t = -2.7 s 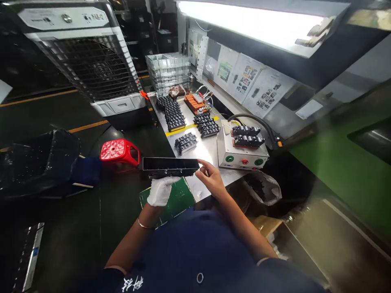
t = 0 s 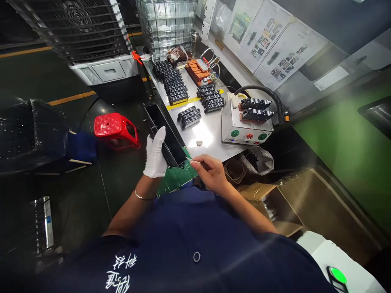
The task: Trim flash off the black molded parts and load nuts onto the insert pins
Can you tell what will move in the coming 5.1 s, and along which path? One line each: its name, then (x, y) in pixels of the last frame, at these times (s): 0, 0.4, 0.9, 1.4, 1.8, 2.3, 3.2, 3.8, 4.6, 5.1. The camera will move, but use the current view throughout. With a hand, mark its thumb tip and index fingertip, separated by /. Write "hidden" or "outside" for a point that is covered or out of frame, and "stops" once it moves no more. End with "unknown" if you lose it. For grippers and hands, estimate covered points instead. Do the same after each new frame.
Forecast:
long black molded plastic part: hidden (140, 130) (160, 136) (175, 141) (182, 159) (166, 179) (170, 179) (162, 197) (170, 183) (175, 175)
small metal trimming knife: (190, 160) (181, 162) (193, 149) (187, 164) (200, 134) (204, 153) (206, 138) (204, 175) (199, 163) (197, 142)
right hand: (191, 163)/(190, 168) (183, 164)/(181, 168) (193, 152)/(192, 158) (189, 165)/(187, 165) (201, 136)/(200, 139) (209, 158)/(209, 157) (208, 139)/(204, 146) (212, 180)/(207, 176) (203, 165)/(201, 163) (199, 143)/(196, 150)

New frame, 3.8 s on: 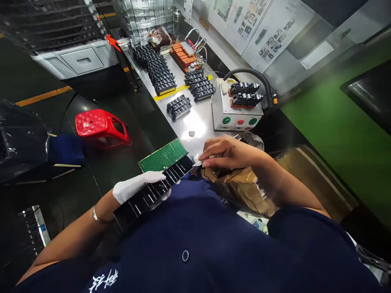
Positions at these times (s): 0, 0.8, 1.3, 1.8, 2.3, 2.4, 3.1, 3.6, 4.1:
long black molded plastic part: (155, 191) (162, 176) (166, 167) (167, 170) (167, 163) (165, 150) (170, 156) (168, 159) (167, 165)
small metal trimming knife: (197, 164) (191, 152) (187, 130) (187, 130) (188, 129) (188, 129) (191, 156) (191, 148) (187, 150)
right hand: (205, 168)/(200, 164) (195, 154)/(193, 152) (189, 131)/(186, 139) (187, 134)/(186, 145) (190, 134)/(186, 138) (192, 136)/(189, 135) (183, 166)/(202, 159) (191, 155)/(194, 154) (188, 150)/(194, 157)

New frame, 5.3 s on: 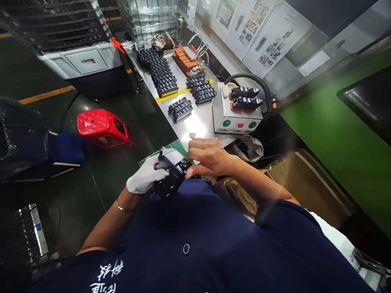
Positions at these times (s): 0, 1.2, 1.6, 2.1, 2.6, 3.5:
long black molded plastic part: (170, 173) (175, 143) (160, 138) (166, 142) (163, 143) (153, 156)
small metal trimming knife: hidden hidden hidden hidden (201, 135) (186, 172)
left hand: (170, 173)/(176, 163) (154, 144)/(139, 134) (158, 139)/(156, 127) (161, 142)/(163, 130) (158, 143)/(158, 130) (152, 164)/(152, 149)
right hand: (185, 179)/(194, 162) (191, 141)/(192, 147) (184, 136)/(180, 138) (199, 136)/(189, 137) (204, 138)/(202, 143) (183, 195)/(189, 177)

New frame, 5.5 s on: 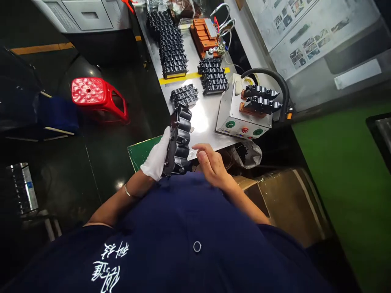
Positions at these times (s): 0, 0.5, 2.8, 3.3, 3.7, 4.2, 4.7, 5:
long black molded plastic part: (178, 142) (184, 148) (166, 133) (173, 139) (177, 143) (174, 137) (179, 151) (180, 153)
small metal trimming knife: hidden (193, 164) (194, 151) (192, 150) (202, 134) (206, 147) (196, 168) (197, 170)
left hand: (171, 125)/(186, 134) (177, 132)/(189, 141) (186, 137)/(179, 129) (175, 121)/(183, 130) (175, 123)/(185, 133) (174, 120)/(180, 125) (186, 159)/(189, 151) (192, 163)/(191, 153)
right hand: (198, 154)/(191, 153) (196, 165)/(197, 169) (195, 153)/(199, 158) (199, 152)/(200, 154) (205, 144)/(204, 149) (206, 149)/(205, 154) (203, 168)/(201, 171) (201, 172)/(200, 175)

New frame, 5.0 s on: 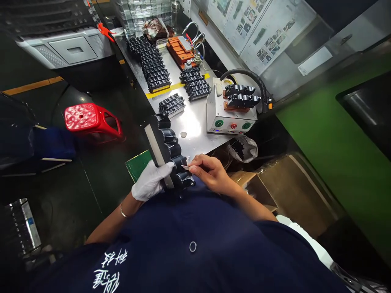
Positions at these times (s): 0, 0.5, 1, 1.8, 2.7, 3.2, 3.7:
long black molded plastic part: (167, 155) (158, 143) (171, 149) (167, 141) (179, 149) (179, 154) (185, 159)
small metal trimming knife: (186, 168) (194, 143) (191, 150) (196, 157) (204, 137) (197, 143) (206, 155)
left hand: (177, 160)/(179, 154) (163, 139)/(167, 139) (167, 141)/(175, 140) (168, 138)/(175, 137) (169, 139)/(174, 136) (171, 145)/(178, 137) (176, 145)/(183, 139)
right hand: (189, 168)/(190, 172) (195, 148)/(193, 149) (192, 148)/(194, 153) (185, 168)/(201, 161) (206, 140)/(203, 145) (199, 145)/(207, 147) (211, 163)/(220, 163)

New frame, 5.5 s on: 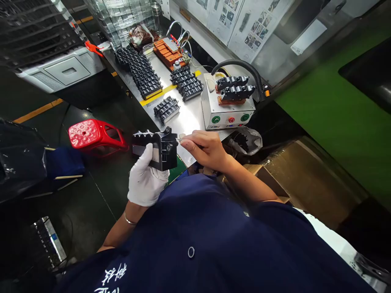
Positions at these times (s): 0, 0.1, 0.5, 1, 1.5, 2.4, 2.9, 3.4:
long black molded plastic part: (155, 150) (155, 150) (155, 150) (157, 149) (151, 145) (143, 145) (152, 146) (150, 146)
small metal trimming knife: (179, 141) (179, 141) (183, 132) hidden hidden (171, 125) (173, 137) (176, 136)
left hand: (149, 148)/(151, 137) (149, 148)/(151, 136) (151, 156)/(152, 139) (169, 145)/(172, 139) (160, 142)/(158, 136) (138, 140)/(138, 130) (145, 143)/(150, 129) (145, 144)/(149, 129)
right hand: (182, 143)/(179, 148) (182, 143)/(179, 148) (187, 129)/(183, 137) (183, 138)/(176, 133) (168, 141)/(163, 137) (173, 130)/(174, 133) (175, 143)/(172, 148) (179, 137)/(176, 142)

